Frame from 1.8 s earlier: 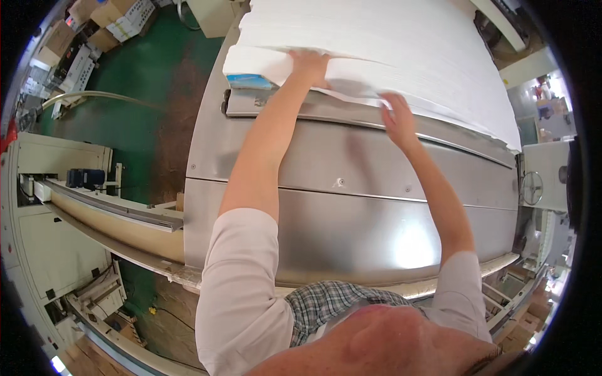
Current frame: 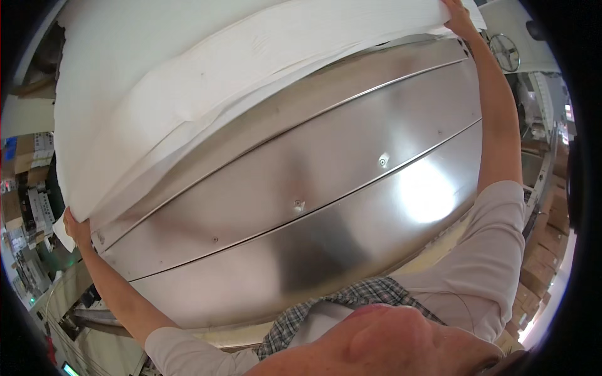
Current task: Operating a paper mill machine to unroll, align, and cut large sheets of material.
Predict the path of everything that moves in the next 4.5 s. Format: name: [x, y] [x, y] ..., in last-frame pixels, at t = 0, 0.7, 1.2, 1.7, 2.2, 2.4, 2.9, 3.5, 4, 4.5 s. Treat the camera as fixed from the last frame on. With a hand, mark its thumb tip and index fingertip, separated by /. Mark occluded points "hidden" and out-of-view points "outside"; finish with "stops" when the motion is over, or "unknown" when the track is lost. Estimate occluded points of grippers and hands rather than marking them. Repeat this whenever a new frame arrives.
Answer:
long white tissue paper stack: [240, 70] [286, 274] [317, 281] [314, 246] [285, 245] [285, 245] [215, 256] [193, 280] [208, 265] [248, 251]
left hand: [82, 213]/[69, 202] [115, 288]/[100, 282] [166, 311]/[152, 304] [148, 289]/[148, 272] [178, 292]/[176, 283] [268, 290]/[267, 282] [146, 284]/[134, 279] [141, 291]/[142, 289] [138, 278]/[129, 272] [128, 296]/[129, 299]
right hand: [447, 23]/[447, 5] [494, 129]/[491, 110] [482, 179]/[477, 164] [479, 132]/[465, 125] [436, 126]/[431, 113] [327, 218]/[310, 205] [239, 274]/[221, 274] [181, 296]/[170, 298] [174, 297]/[170, 295] [358, 216]/[342, 204]

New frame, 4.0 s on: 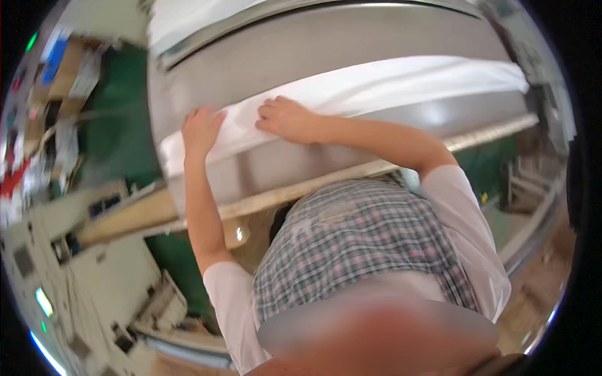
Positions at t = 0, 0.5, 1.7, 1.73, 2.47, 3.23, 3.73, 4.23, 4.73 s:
long white tissue paper stack: [329, 96] [359, 105] [343, 125] [336, 132] [75, 146] stops
left hand: [222, 114]/[210, 110] [174, 166]/[172, 173] [311, 111]/[287, 105] [320, 112]/[295, 105] [255, 107]/[252, 108] [164, 58]/[164, 62] [152, 36]/[155, 35] [157, 35]/[160, 35] [234, 18]/outside
right hand: [273, 128]/[268, 126] [447, 79]/[439, 62] [466, 95]/[458, 90] [463, 98]/[453, 93] [378, 70]/[380, 67] [381, 85]/[387, 68] [383, 87]/[389, 71] [383, 87]/[391, 71] [333, 26]/[338, 23]

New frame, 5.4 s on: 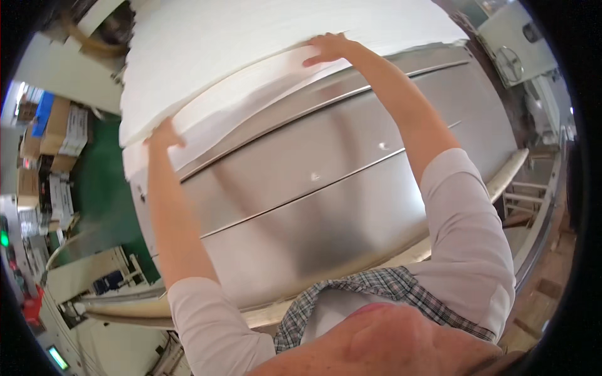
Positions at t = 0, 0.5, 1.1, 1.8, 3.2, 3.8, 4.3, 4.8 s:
long white tissue paper stack: [259, 80] [317, 55] [328, 49] [385, 196] [353, 178] [347, 175] [379, 168] [382, 162]
left hand: [182, 145]/[171, 114] [162, 161]/[154, 135] [137, 162]/[125, 144] [177, 270]/[163, 257] [302, 217]/[303, 205] [167, 246]/[165, 248] [235, 227]/[232, 231] [220, 221]/[210, 221]
right hand: [307, 63]/[311, 43] [436, 48]/[413, 26] [446, 26]/[446, 16] [501, 123]/[498, 111] [436, 107]/[427, 97] [347, 166]/[333, 160] [426, 138]/[417, 126] [476, 101]/[474, 95]

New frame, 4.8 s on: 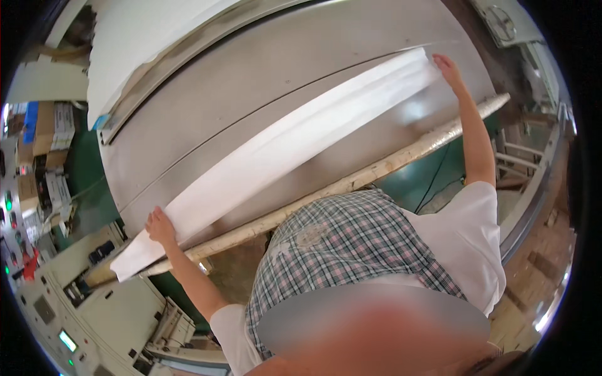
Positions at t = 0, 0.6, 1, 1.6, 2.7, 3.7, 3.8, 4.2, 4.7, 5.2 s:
long white tissue paper stack: [273, 152] [188, 241] [154, 262] [108, 277] [108, 277] hidden hidden hidden hidden hidden
long white tissue paper stack: hidden hidden hidden hidden [140, 63] [141, 57] [139, 58] [150, 56] [164, 42] [157, 60]
left hand: [157, 211]/[154, 211] [199, 212]/[186, 209] [231, 197]/[222, 196] [112, 183]/[114, 182] [101, 142]/[102, 137] [89, 121]/[93, 115] [90, 122]/[93, 117] [97, 108]/[99, 110] [131, 103]/[124, 85] [132, 111]/[120, 92]
right hand: [435, 63]/[433, 56] [316, 165]/[309, 154] [289, 151]/[283, 147] [321, 149]/[317, 124] [328, 150]/[329, 126] [334, 156]/[334, 131] [333, 155]/[333, 130] [334, 154]/[333, 129] [258, 85]/[269, 81] [144, 65]/[151, 54]

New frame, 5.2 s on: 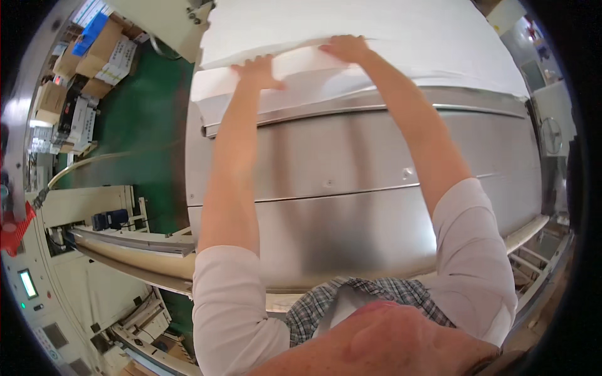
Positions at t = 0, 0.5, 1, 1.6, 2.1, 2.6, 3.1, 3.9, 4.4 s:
long white tissue paper stack: [339, 58] [399, 63] [427, 63] [443, 56] [474, 161] [453, 227] [445, 201] [442, 185] [397, 193]
left hand: [280, 91]/[269, 59] [252, 98]/[245, 67] [222, 104]/[221, 78] [207, 81]/[202, 59] [222, 178]/[206, 156] [256, 261]/[245, 245] [239, 226]/[240, 206] [436, 214]/[442, 202] [256, 205]/[248, 191]
right hand: [323, 52]/[329, 46] [441, 82]/[430, 54] [503, 88]/[499, 76] [521, 85]/[523, 70] [541, 151]/[543, 139] [528, 199]/[527, 187] [529, 174]/[522, 166] [476, 169]/[475, 156] [441, 197]/[439, 190]

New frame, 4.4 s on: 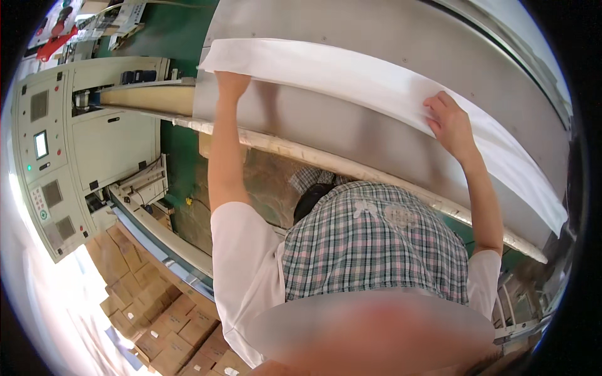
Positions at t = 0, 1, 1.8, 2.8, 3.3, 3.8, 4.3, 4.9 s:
long white tissue paper stack: [381, 86] [402, 108] [490, 140] [414, 111] [363, 133] [304, 113] [243, 108] [299, 100]
left hand: [248, 64]/[245, 50] [227, 64]/[227, 65] [314, 69]/[299, 62] [305, 72]/[289, 68] [299, 118]/[283, 111] [229, 99]/[218, 93] [154, 93]/[149, 92] [201, 176]/[214, 176]
right hand: [433, 118]/[431, 106] [464, 140]/[466, 120] [561, 202]/[563, 198] [547, 172]/[546, 166] [508, 187]/[505, 167] [446, 158]/[431, 125] [493, 192]/[488, 171] [425, 159]/[421, 137]

